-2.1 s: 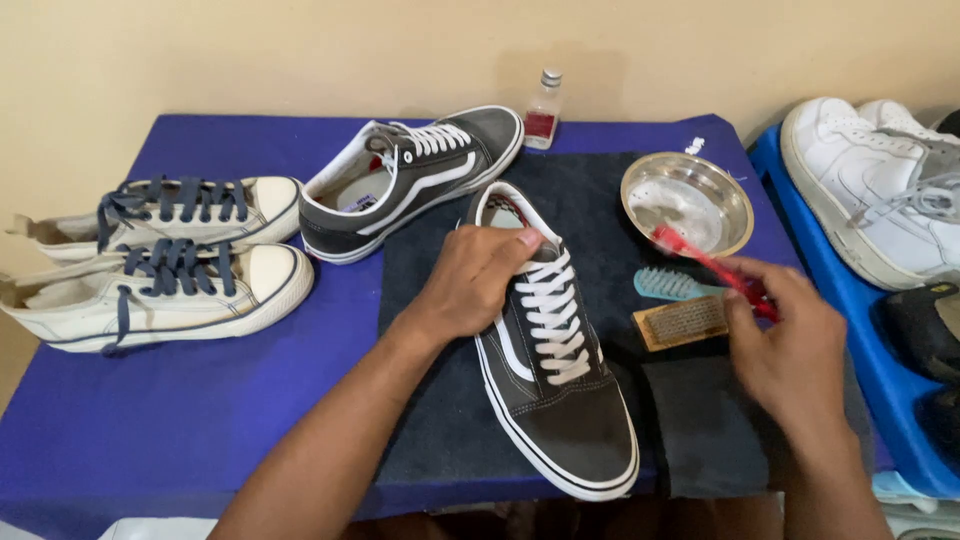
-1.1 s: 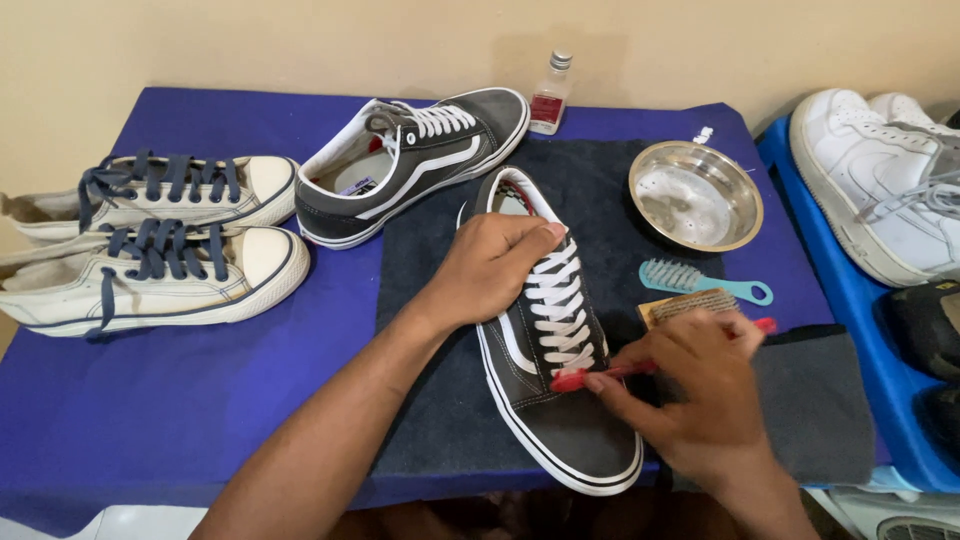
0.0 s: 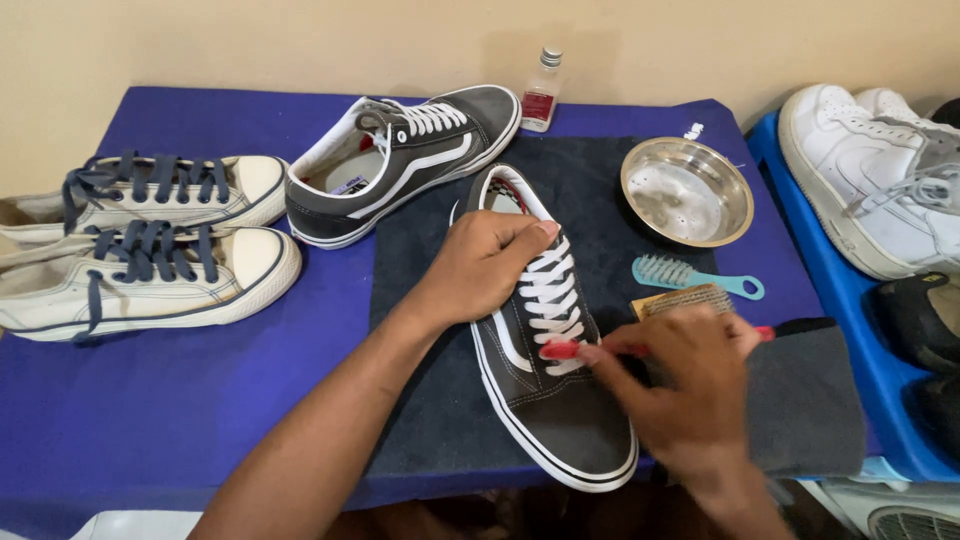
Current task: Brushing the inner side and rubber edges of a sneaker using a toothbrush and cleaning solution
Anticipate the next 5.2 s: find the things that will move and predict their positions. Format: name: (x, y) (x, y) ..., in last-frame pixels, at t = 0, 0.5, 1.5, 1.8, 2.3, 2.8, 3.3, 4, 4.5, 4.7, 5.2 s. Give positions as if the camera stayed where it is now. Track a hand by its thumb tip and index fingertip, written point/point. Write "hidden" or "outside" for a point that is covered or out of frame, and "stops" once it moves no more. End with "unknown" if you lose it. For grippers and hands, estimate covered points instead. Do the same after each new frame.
red toothbrush: (657, 343) (659, 335) (673, 311) (635, 314) (659, 308) (641, 307) (674, 325) (637, 303) (666, 272) (661, 268) (615, 281)
right hand: (582, 352)/(608, 353) (582, 352)/(610, 350) (593, 326)/(621, 322) (563, 323)/(586, 328) (580, 320)/(607, 321) (567, 321)/(593, 321) (606, 319)/(629, 321) (561, 316)/(586, 314) (599, 268)/(620, 272) (590, 275)/(616, 282) (546, 285)/(571, 290)

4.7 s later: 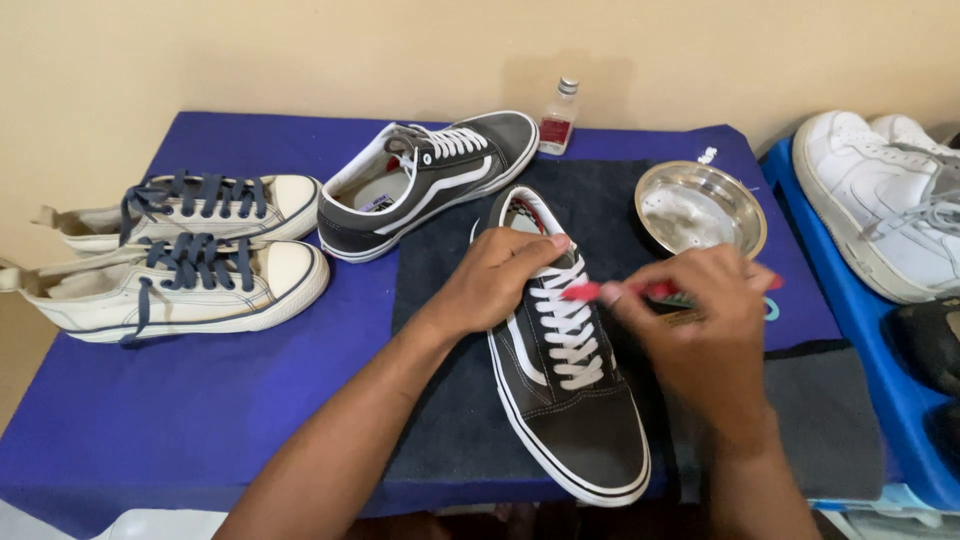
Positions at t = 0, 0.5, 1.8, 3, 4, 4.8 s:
dark gray sneaker with white laces: (566, 351) (565, 352) (564, 350) (564, 353) (561, 352) (516, 360)
red toothbrush: (672, 287) (628, 298) (664, 267) (684, 303) (629, 324) (616, 344)
left hand: (562, 238)/(522, 277) (559, 237)/(512, 274) (553, 231)/(516, 279) (550, 245)/(560, 266) (537, 252)/(537, 287) (470, 213)/(473, 248)
right hand: (603, 292)/(628, 299) (561, 301)/(585, 306) (606, 271)/(632, 277) (686, 292)/(665, 290) (618, 290)/(625, 277) (560, 403)/(562, 333)

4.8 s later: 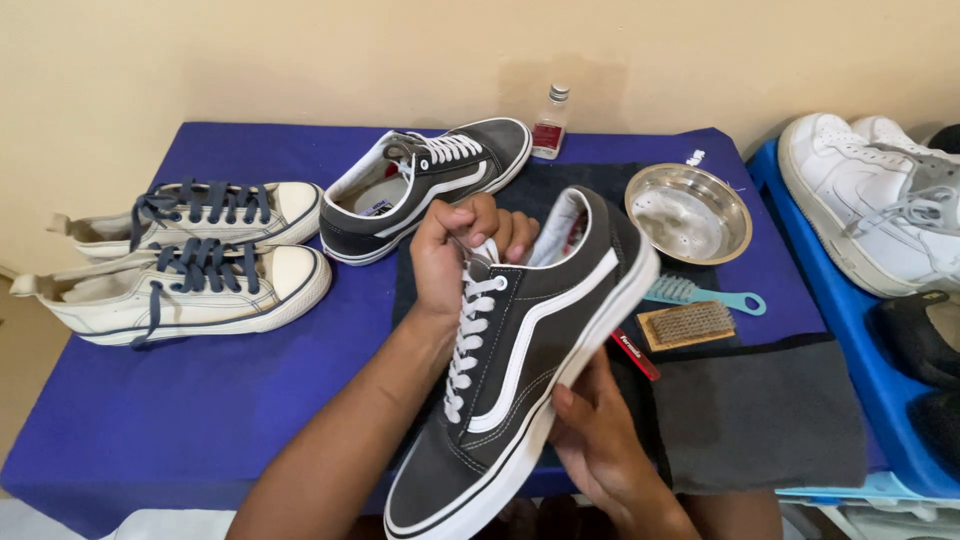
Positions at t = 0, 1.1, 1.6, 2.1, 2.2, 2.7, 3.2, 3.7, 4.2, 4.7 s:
dark gray sneaker with white laces: (513, 353) (518, 350) (514, 351) (514, 352) (515, 353) (516, 356) (516, 358) (526, 362) (560, 362) (522, 365)
left hand: (468, 211)/(471, 245) (501, 213)/(558, 255) (505, 201)/(558, 233) (508, 201)/(560, 234) (507, 201)/(560, 240) (516, 202)/(560, 228) (518, 206)/(558, 224) (540, 203)/(559, 229) (515, 200)/(537, 239) (512, 195)/(528, 209)
right hand: (556, 393)/(558, 328) (599, 398)/(609, 370) (602, 408)/(616, 359) (585, 403)/(606, 358) (572, 402)/(598, 355) (514, 423)/(593, 323) (535, 426)/(586, 325) (486, 435)/(604, 319) (604, 380)/(574, 339) (570, 332)/(552, 341)

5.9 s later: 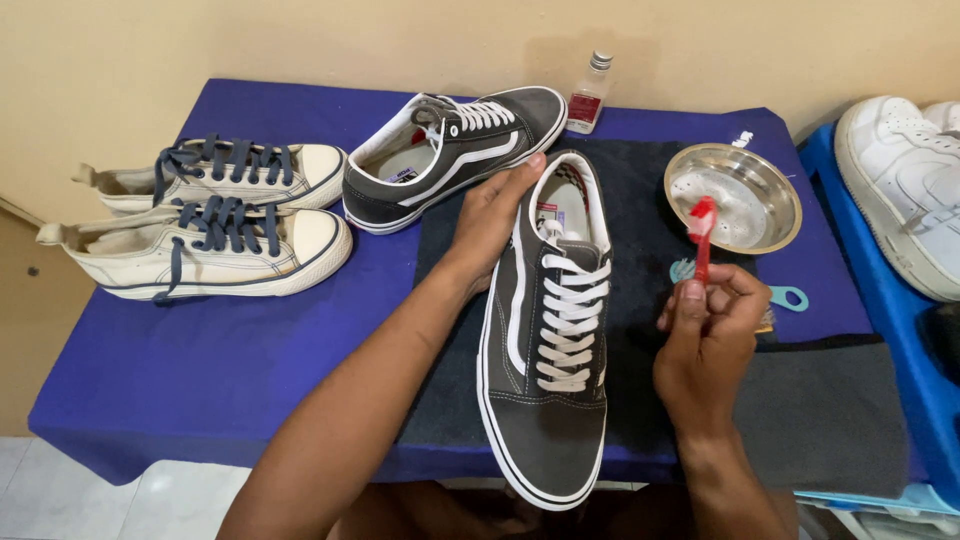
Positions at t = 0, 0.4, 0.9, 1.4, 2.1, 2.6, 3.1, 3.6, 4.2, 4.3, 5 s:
dark gray sneaker with white laces: (552, 330) (540, 312) (577, 296) (577, 301) stops
red toothbrush: (701, 273) (698, 287) (664, 301) (671, 299) (689, 297) (663, 308) (670, 319) (679, 310) (689, 324) (691, 322) (687, 307)
left hand: (549, 156)/(550, 187) (510, 139)/(524, 174) (531, 144)/(528, 154) (594, 225)/(577, 211) (590, 215)/(594, 222) (591, 216)/(598, 221) (587, 213)/(588, 229) (587, 212)/(598, 223) stops
right hand: (700, 282)/(708, 269) (695, 289)/(672, 286) (695, 294)/(651, 319) (678, 306)/(652, 316) (667, 302)/(683, 317) (630, 322)/(645, 330) (635, 323)/(650, 340) (646, 310)/(659, 319) (638, 335)/(663, 339) (644, 328)/(663, 330) (647, 315)/(657, 319)

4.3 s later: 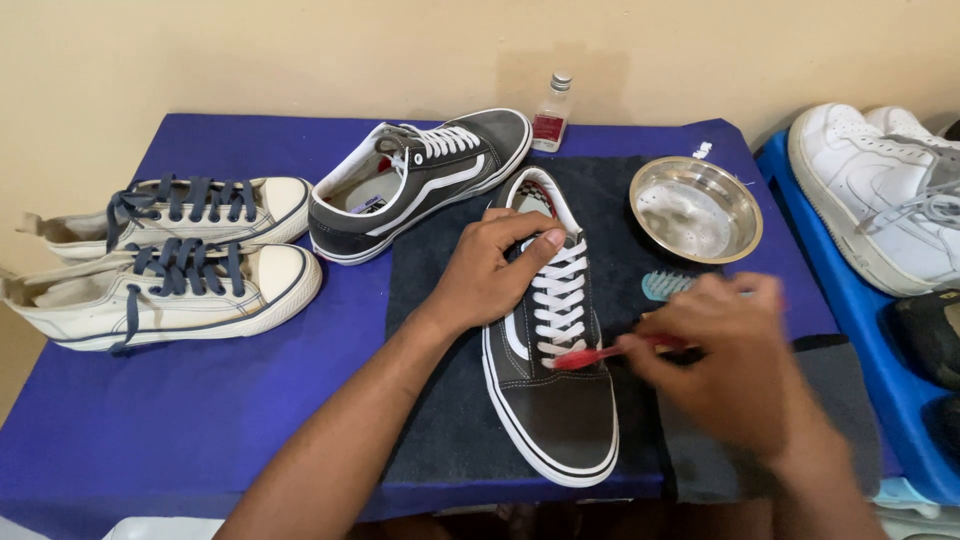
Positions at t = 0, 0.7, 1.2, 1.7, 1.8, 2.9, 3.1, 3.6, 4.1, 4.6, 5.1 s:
dark gray sneaker with white laces: (552, 330) (552, 328) (552, 327) (552, 329) (553, 327) (551, 333) (551, 334) (550, 335) (548, 336) (527, 326) (526, 326)
red toothbrush: (660, 342) (656, 326) (688, 289) (627, 284) (620, 300) (627, 330) stops
left hand: (558, 237)/(567, 237) (559, 237)/(567, 238) (548, 224)/(559, 249) (532, 229)/(549, 225) (516, 219)/(528, 222) (551, 220)/(529, 243) (539, 216)/(525, 248) (531, 219)/(525, 251) (527, 218)/(517, 250) (513, 203)/(516, 239) (520, 196)/(531, 209)
right hand: (618, 346)/(637, 346) (620, 332)/(630, 335) (652, 282)/(664, 293) (629, 303)/(625, 265) (613, 309)/(613, 281) (603, 242)/(581, 223) (576, 215)/(567, 208) (561, 232)/(553, 229) (560, 225)/(547, 230) (559, 223)/(552, 225) (564, 198)/(554, 217)

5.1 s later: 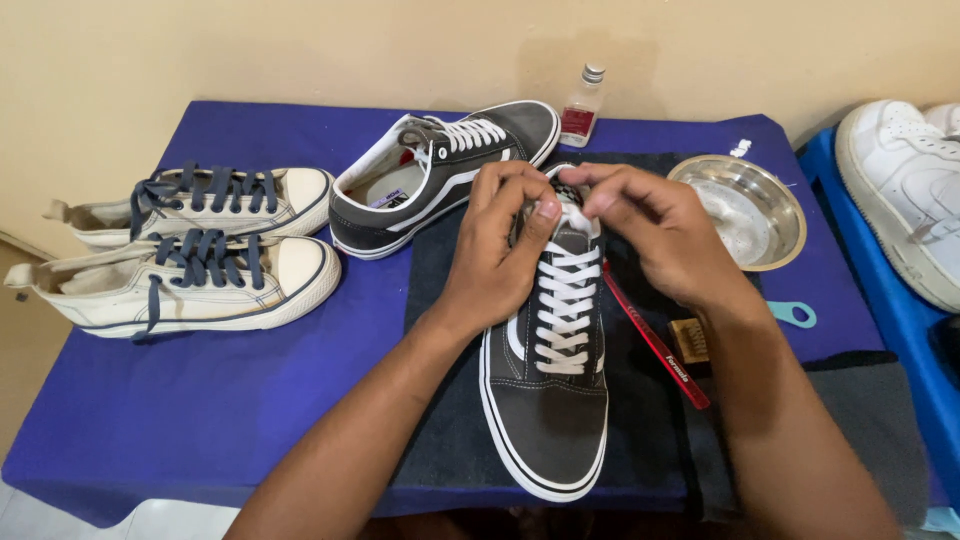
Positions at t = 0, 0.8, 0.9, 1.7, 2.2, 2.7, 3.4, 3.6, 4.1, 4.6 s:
dark gray sneaker with white laces: (549, 333) (550, 337) (549, 335) (550, 339) (553, 343) (553, 339) (548, 355) (549, 355) (547, 353) (549, 346)
left hand: (548, 197)/(558, 211) (589, 240)/(575, 225) (589, 238)/(583, 230) (572, 265)/(594, 250) (574, 289)/(598, 220) (491, 220)/(530, 209) (560, 212)/(566, 264) (543, 263)/(566, 239) (518, 243)/(555, 208) (555, 306)/(563, 272)
right hand: (593, 200)/(582, 219) (594, 231)/(596, 210) (595, 232)/(609, 211) (864, 426)/(814, 414) (585, 271)/(583, 252) (715, 211)/(735, 275) (603, 235)/(633, 275) (628, 279)/(666, 267) (641, 267)/(632, 260) (578, 301)/(575, 282)

